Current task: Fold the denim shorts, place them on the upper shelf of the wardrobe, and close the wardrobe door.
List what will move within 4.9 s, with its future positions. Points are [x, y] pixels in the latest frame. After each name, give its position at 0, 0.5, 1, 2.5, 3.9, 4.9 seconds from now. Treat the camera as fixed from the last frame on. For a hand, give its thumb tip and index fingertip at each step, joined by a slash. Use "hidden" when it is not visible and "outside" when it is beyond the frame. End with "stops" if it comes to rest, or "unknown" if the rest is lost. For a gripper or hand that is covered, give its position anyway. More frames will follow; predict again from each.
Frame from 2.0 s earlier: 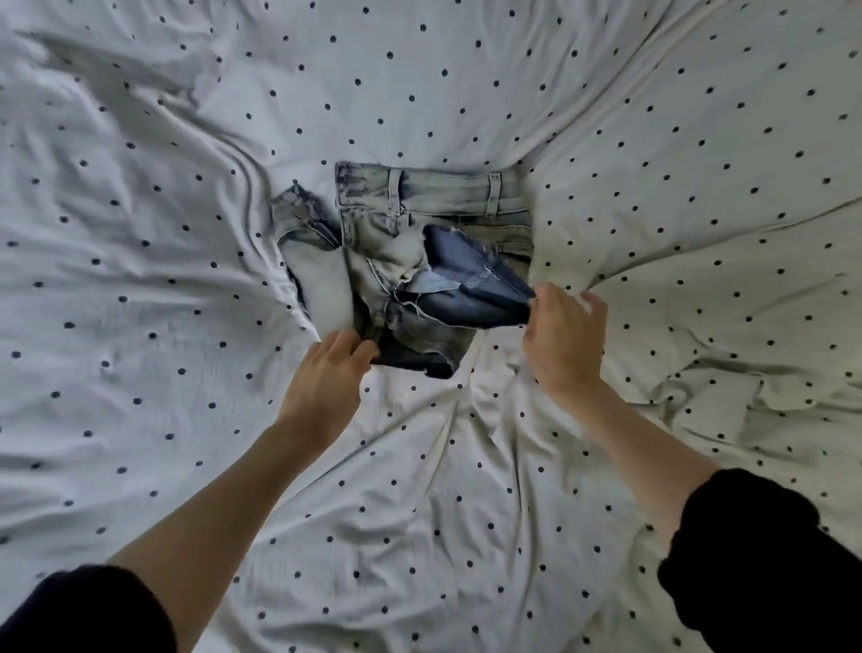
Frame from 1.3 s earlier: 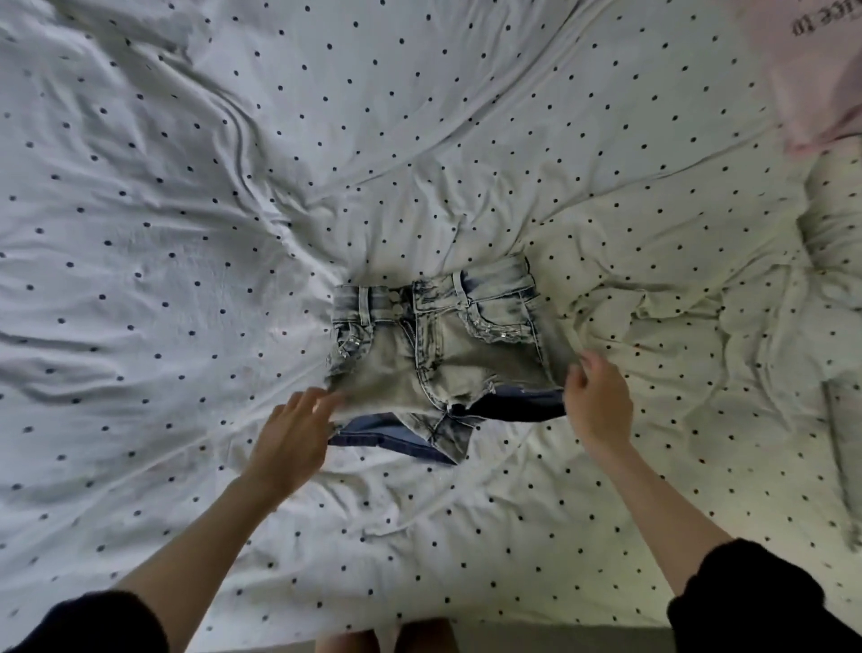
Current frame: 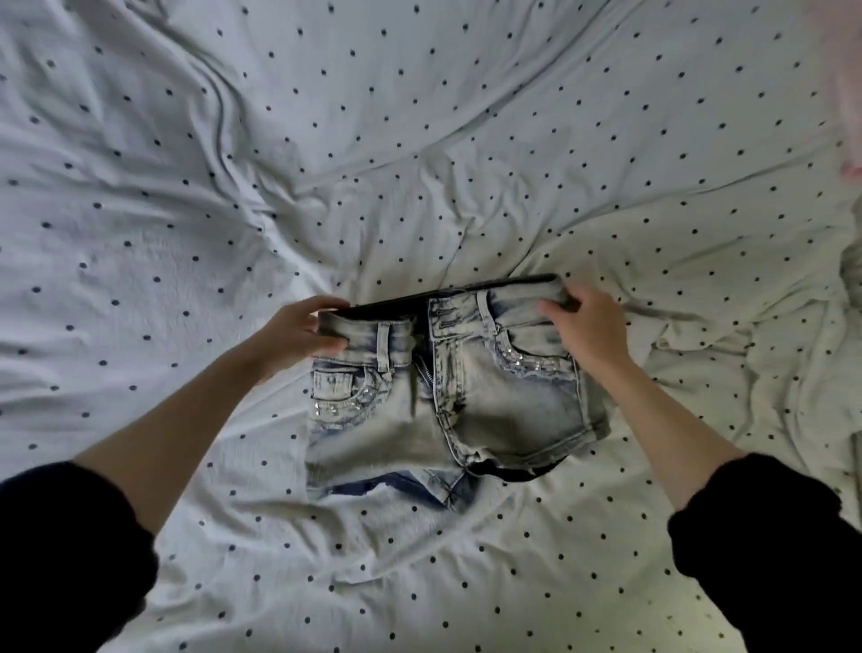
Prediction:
faded denim shorts: [451, 384] [465, 295] [457, 401] hidden [243, 471] [260, 439]
left hand: [340, 352]/[348, 306] [213, 245]/[193, 227] outside unknown
right hand: [541, 300]/[550, 313] [734, 256]/[725, 261] outside unknown

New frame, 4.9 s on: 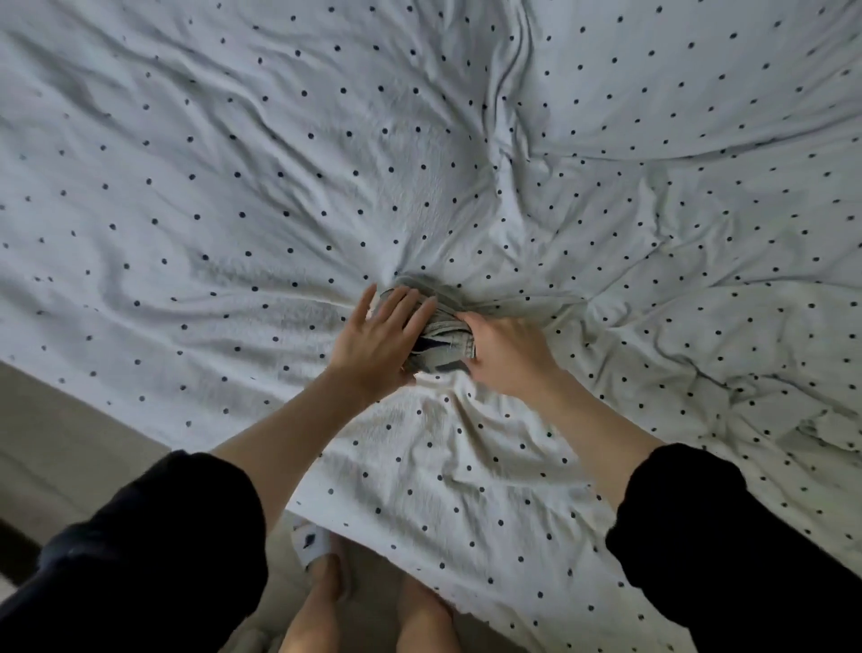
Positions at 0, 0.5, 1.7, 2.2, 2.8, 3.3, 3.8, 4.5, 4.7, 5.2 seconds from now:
faded denim shorts: [436, 330] [9, 199] hidden hidden hidden hidden hidden hidden hidden hidden
left hand: [419, 371]/[432, 290] outside unknown
right hand: [456, 349]/[456, 300] [46, 237]/outside unknown

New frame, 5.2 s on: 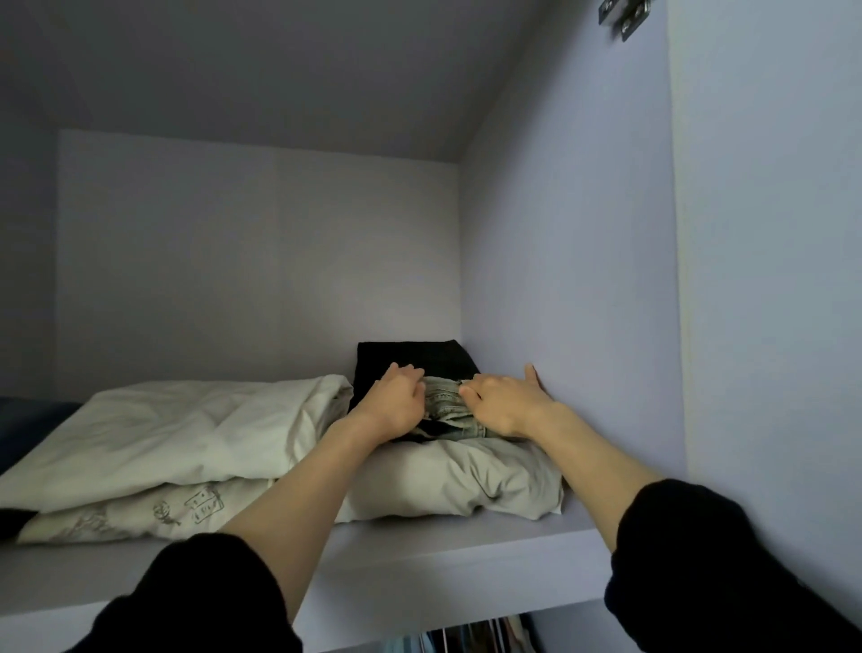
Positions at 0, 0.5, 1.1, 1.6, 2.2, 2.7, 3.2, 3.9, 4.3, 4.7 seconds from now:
faded denim shorts: [446, 407] [429, 401] [443, 403] stops
left hand: [419, 380]/[420, 368] [398, 393]/[401, 356] outside unknown
right hand: [462, 381]/[460, 383] [460, 395]/[448, 369] outside unknown

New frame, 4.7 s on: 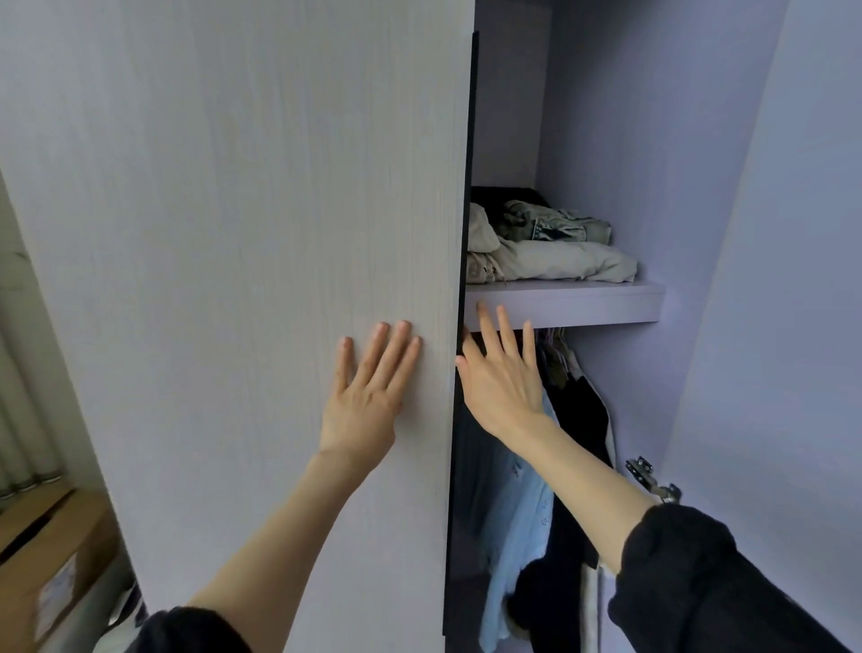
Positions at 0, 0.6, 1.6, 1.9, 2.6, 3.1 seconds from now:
wardrobe door with long black handle: [256, 310] [345, 364] stops
plain wardrobe door with lilac inside: [784, 330] [784, 330] [815, 336] [757, 340] [603, 302] [595, 265]
left hand: [379, 408]/[405, 338] [596, 464]/[604, 399] outside outside [570, 456]/[457, 367] [491, 322]/[431, 235]
right hand: [459, 354]/[466, 331] [752, 494]/[731, 430] outside outside [582, 424]/[618, 320] [498, 371]/[531, 260]

